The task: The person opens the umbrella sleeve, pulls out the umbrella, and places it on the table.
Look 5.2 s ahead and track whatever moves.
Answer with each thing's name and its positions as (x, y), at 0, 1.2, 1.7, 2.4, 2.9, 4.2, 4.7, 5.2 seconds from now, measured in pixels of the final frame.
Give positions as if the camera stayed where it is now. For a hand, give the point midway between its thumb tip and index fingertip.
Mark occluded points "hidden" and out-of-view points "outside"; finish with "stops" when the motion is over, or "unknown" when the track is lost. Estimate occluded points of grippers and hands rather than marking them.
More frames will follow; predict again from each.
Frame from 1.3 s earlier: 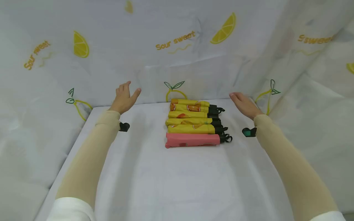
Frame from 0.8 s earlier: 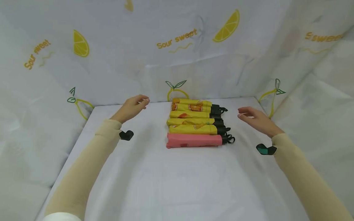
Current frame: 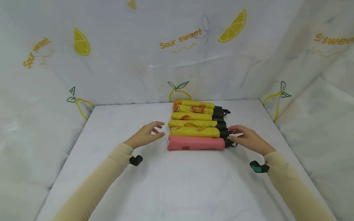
pink umbrella sleeve: (196, 143) (196, 144) (193, 126) (183, 115) (183, 119) (181, 120) (179, 121) (176, 121)
black and pink folded umbrella: (227, 143) (228, 144) (227, 123) (225, 115) (219, 117) (221, 117) stops
left hand: (168, 129) (175, 144) (171, 127) (160, 109) (160, 115) (158, 116) (156, 116) (153, 115)
right hand: (233, 133) (230, 143) (232, 120) (221, 112) (221, 113) (227, 113) (231, 113) (234, 111)

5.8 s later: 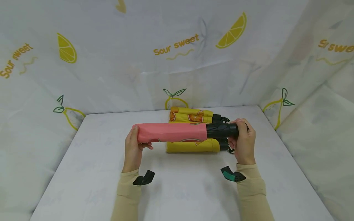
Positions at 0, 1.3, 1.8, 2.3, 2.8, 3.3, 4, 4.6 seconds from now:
pink umbrella sleeve: (170, 133) (168, 132) (166, 132) (163, 131) (160, 131) (158, 131) (155, 130) (153, 129)
left hand: (146, 127) (142, 127) (140, 126) (136, 126) (134, 126) (131, 127) (129, 127) (127, 127)
right hand: (239, 122) (242, 122) (242, 122) (245, 122) (246, 121) (248, 121) (251, 121) (254, 121)

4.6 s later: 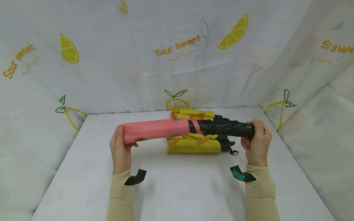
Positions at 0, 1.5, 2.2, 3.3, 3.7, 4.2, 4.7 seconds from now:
pink umbrella sleeve: (154, 130) (150, 128) (147, 129) (136, 127) (133, 132) stops
black and pink folded umbrella: (222, 128) (222, 126) (222, 125) (234, 117) (241, 113) (245, 114) (252, 119)
left hand: (129, 127) (124, 127) (121, 127) (113, 130) (114, 132) (111, 136) (97, 142)
right hand: (256, 122) (260, 122) (263, 122) (272, 124) (276, 123) (280, 126) (284, 130)

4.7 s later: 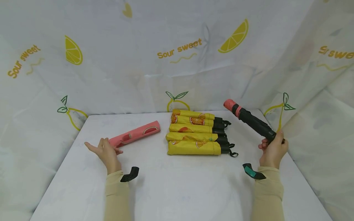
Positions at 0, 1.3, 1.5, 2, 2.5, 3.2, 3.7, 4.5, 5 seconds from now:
black and pink folded umbrella: (252, 121) (253, 130) stops
black folded umbrella: (225, 149) (225, 149) (225, 149) (225, 149) (225, 149) (225, 149) (225, 149) (226, 151) (222, 142)
left hand: (98, 142) (117, 137) (120, 137) (125, 136) (138, 137) (161, 139) (169, 141) (172, 143) (171, 144)
right hand: (283, 132) (276, 142) (276, 143) (278, 143) (249, 133) (235, 140) (233, 143) (229, 152) (225, 143)

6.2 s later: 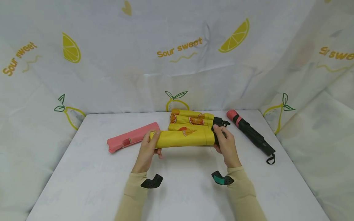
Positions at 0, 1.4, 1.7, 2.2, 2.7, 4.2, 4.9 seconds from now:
left hand: (164, 133) (163, 131) (163, 131) (160, 132) (162, 133) (160, 132) (156, 132)
right hand: (219, 130) (220, 132) (220, 132) (218, 132) (223, 130) (230, 132) (232, 131)

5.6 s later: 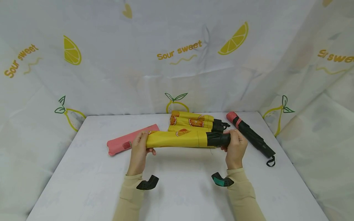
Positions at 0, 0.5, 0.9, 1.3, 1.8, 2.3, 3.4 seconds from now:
yellow fruit-print umbrella sleeve: (176, 139) (175, 139) (174, 139) (173, 139) (171, 139) (170, 139) (167, 139)
left hand: (153, 133) (152, 133) (152, 132) (149, 132) (148, 131) (147, 131) (144, 131)

